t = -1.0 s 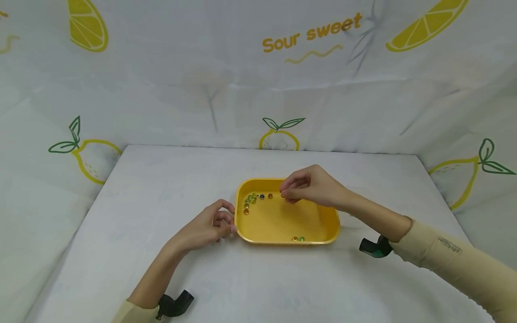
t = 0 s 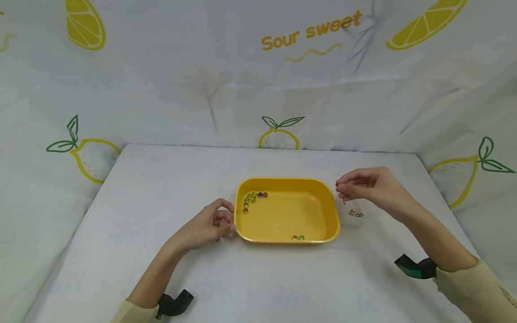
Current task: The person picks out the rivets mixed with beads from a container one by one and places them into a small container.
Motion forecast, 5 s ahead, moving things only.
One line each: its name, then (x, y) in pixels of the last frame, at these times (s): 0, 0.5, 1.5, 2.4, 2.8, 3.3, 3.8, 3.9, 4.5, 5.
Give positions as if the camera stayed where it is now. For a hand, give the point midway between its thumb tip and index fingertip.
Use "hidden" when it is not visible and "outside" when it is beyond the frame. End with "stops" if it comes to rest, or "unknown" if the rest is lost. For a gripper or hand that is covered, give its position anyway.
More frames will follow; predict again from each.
small metal rivet: (337, 186) (359, 193) (359, 198) hidden hidden hidden hidden hidden hidden hidden
right hand: (347, 188) (370, 194) (369, 198) (363, 190) (347, 181) (322, 179) (295, 179) (291, 181) (271, 185) (261, 190)

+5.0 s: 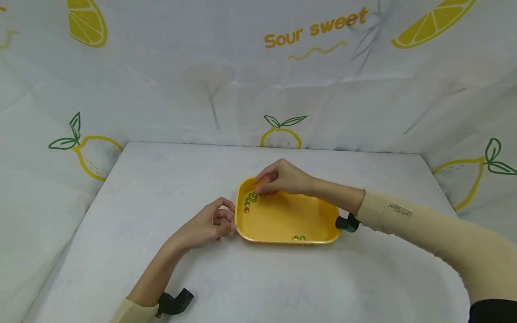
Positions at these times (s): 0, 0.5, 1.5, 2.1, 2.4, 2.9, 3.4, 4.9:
small metal rivet: hidden hidden hidden hidden (262, 201) (263, 198) (270, 193) (348, 187)
right hand: (262, 189) (259, 194) (264, 204) (268, 203) (271, 206) (272, 201) (278, 194) (359, 191)

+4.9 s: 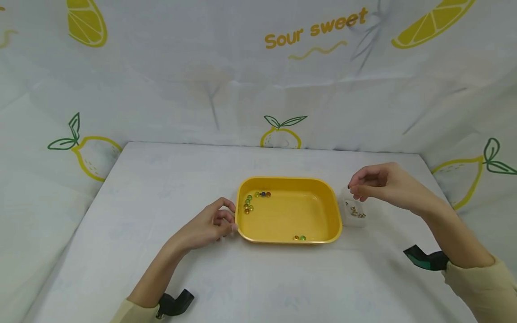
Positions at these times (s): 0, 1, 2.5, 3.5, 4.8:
small metal rivet: (348, 187) (364, 198) hidden hidden hidden
right hand: (360, 191) (374, 202) (371, 201) (332, 183) (278, 182)

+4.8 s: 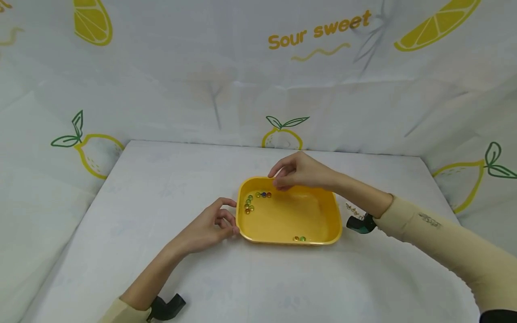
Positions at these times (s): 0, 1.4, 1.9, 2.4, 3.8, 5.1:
small metal rivet: hidden hidden hidden (257, 209) (290, 190) (362, 191)
right hand: (279, 182) (268, 199) (267, 205) (265, 212) (299, 194) (373, 194)

